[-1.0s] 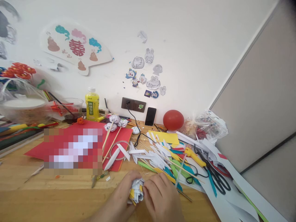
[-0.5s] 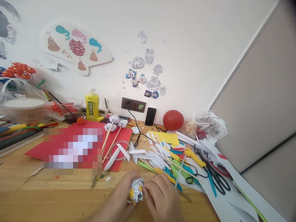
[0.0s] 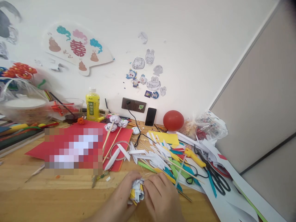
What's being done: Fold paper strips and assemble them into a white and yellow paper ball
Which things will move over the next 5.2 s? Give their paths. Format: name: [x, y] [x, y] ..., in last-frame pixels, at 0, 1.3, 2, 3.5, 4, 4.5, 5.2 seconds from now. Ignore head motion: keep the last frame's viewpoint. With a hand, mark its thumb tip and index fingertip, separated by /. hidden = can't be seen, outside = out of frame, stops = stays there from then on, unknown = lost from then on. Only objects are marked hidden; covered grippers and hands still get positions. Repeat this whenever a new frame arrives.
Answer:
white and yellow paper ball: [137, 192] [138, 194] [137, 193] [137, 189] [137, 193] [138, 200] [138, 197]
left hand: [131, 198]/[141, 180] [131, 202]/[145, 184] [131, 199]/[143, 182] [134, 196]/[142, 178] [137, 197]/[146, 182] [136, 208]/[149, 198] [135, 206]/[147, 191]
right hand: [148, 185]/[142, 188] [149, 186]/[144, 190] [148, 185]/[144, 189] [155, 182]/[150, 181] [146, 189]/[143, 190] [144, 192]/[143, 197] [146, 195]/[141, 190]

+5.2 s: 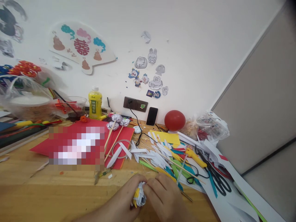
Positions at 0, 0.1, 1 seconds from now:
right hand: [148, 193]/[142, 188] [146, 192]/[142, 188] [147, 187]/[146, 192]

